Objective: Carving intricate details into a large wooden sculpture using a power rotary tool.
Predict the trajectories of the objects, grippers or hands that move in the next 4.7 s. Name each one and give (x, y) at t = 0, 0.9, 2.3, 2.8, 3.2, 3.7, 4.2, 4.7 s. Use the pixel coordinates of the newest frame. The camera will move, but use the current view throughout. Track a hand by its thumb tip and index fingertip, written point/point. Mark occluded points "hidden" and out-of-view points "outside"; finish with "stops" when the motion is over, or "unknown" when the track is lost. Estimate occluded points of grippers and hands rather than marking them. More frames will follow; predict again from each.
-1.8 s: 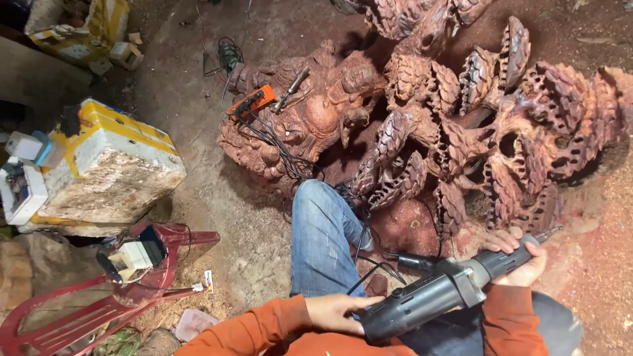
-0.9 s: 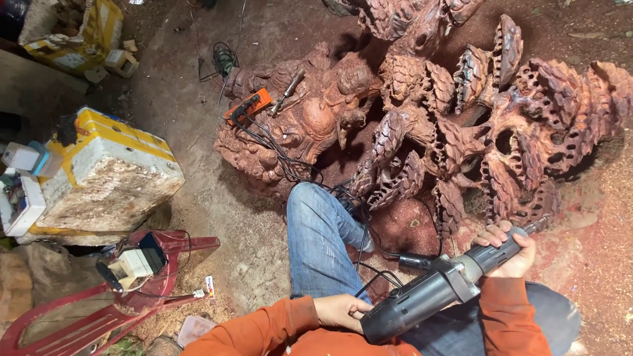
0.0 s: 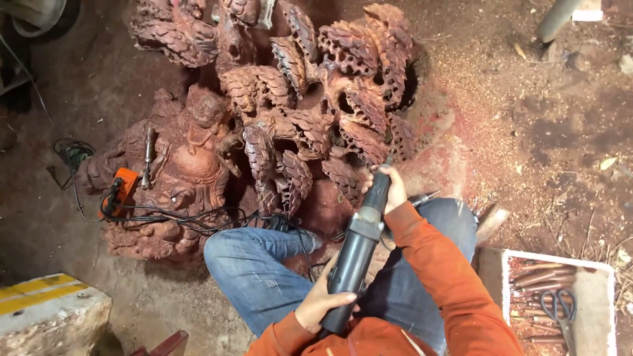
large black rotary die grinder: (360, 243) (378, 244) (403, 237) (404, 236) (406, 234) (410, 240) (410, 233) (409, 233)
left hand: (352, 301)/(345, 252) (378, 291)/(362, 251) (408, 293)/(388, 250) (408, 292)/(391, 250) (409, 289)/(392, 248) (411, 294)/(396, 250) (409, 286)/(396, 245) (410, 286)/(396, 245)
right hand: (382, 169)/(376, 166) (388, 164)/(385, 165) (397, 165)/(401, 161) (397, 166)/(397, 167) (400, 163)/(405, 159) (406, 167)/(410, 161) (405, 162)/(406, 164) (406, 160)/(410, 161)

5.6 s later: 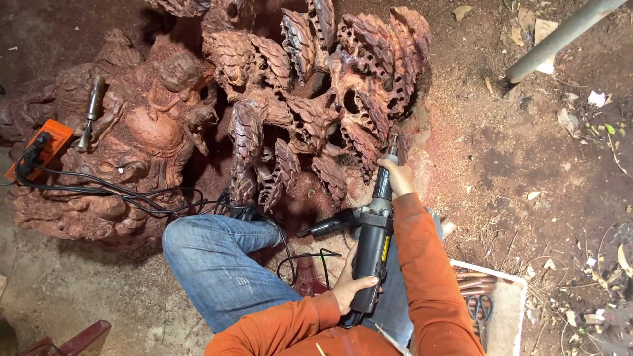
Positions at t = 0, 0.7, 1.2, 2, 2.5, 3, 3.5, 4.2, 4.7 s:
large black rotary die grinder: (375, 231) (376, 231) (367, 244) (369, 237) (362, 247) (363, 247) (364, 246) (362, 241) (366, 238)
left hand: (373, 284)/(359, 242) (375, 283)/(361, 242) (368, 285)/(368, 277) (363, 282)/(354, 250) (361, 294)/(348, 254) (361, 298)/(349, 258) (362, 296)/(350, 256) (360, 284)/(351, 252) (363, 279)/(351, 249)
right hand: (381, 161)/(382, 161) (382, 162)/(384, 163) (373, 168)/(379, 170) (387, 166)/(395, 175) (372, 175)/(387, 167) (371, 174)/(382, 169) (371, 174)/(383, 171) (374, 169)/(388, 164) (379, 168)/(400, 160)

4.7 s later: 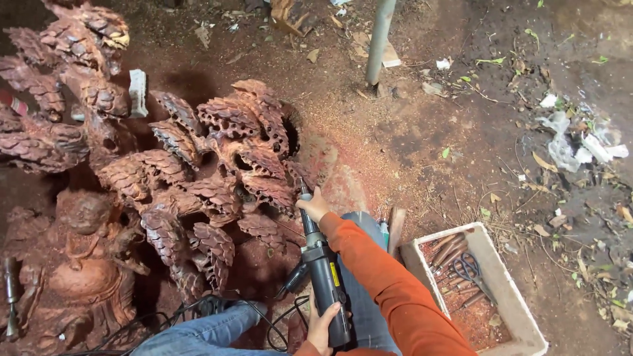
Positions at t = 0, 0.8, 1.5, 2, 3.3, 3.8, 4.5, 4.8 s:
left hand: (336, 305)/(318, 285) (334, 312)/(312, 287) (335, 311)/(315, 288) (337, 315)/(316, 291) (340, 315)/(319, 287) (343, 316)/(322, 290) (340, 313)/(320, 286) (340, 310)/(317, 284)
right hand: (299, 203)/(315, 187) (296, 206)/(304, 191) (297, 206)/(308, 185) (299, 208)/(308, 187) (302, 209)/(308, 200) stops

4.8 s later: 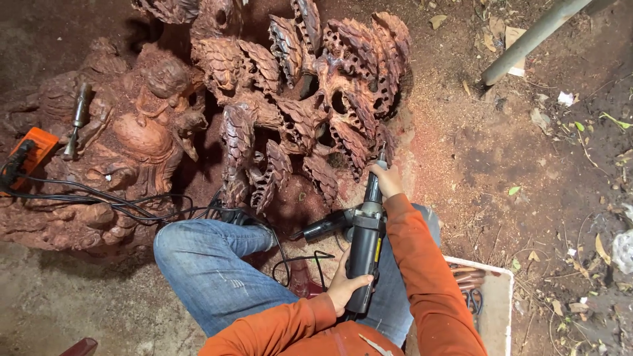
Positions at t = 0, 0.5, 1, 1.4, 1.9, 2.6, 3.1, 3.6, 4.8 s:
right hand: (370, 167)/(377, 165) (376, 172)/(380, 162) (377, 174)/(391, 161) (377, 175)/(381, 165) (374, 174)/(379, 165) (373, 172)/(379, 166) (367, 169)/(378, 167) (370, 171)/(380, 168) (370, 167)/(371, 169)

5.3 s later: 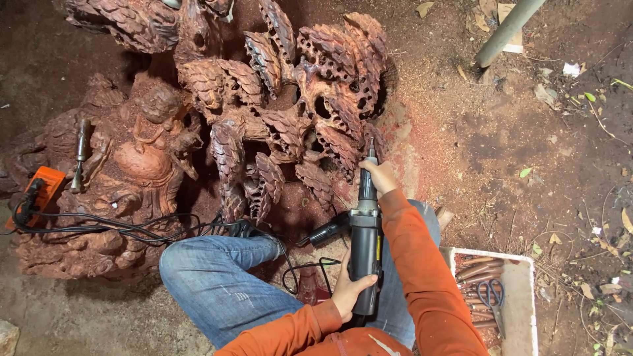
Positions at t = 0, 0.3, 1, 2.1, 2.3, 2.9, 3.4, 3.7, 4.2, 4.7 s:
large black rotary die grinder: (366, 233) (364, 243) (362, 243) (359, 243) (358, 243) (359, 245) stops
left hand: (372, 280)/(352, 248) (367, 291)/(352, 255) (362, 289)/(347, 255) (357, 289)/(343, 255) (356, 289)/(343, 256) (359, 288)/(344, 256) stops
right hand: (362, 163)/(365, 165) (365, 174)/(371, 167) (367, 174)/(375, 170) (366, 176)/(374, 171) (364, 177)/(373, 167) (364, 178)/(369, 170) (366, 178)/(372, 170) (366, 180)/(370, 177) stops

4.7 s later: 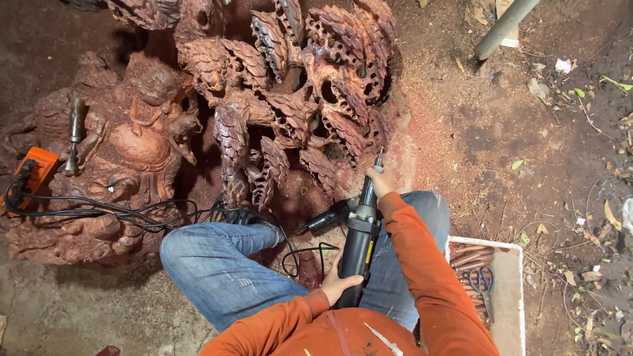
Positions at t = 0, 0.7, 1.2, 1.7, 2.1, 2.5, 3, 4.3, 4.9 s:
left hand: (359, 280)/(345, 248) (359, 278)/(344, 248) (359, 278)/(346, 246) (358, 282)/(343, 249) (360, 283)/(342, 251) (367, 280)/(345, 249) (377, 278)/(352, 246) stops
right hand: (367, 171)/(370, 168) (366, 171)/(370, 168) (367, 171)/(371, 168) (365, 171)/(367, 167) (355, 170)/(358, 168) (352, 169)/(351, 166) (356, 166)/(356, 165) (354, 170)/(352, 170) (361, 171)/(360, 170)

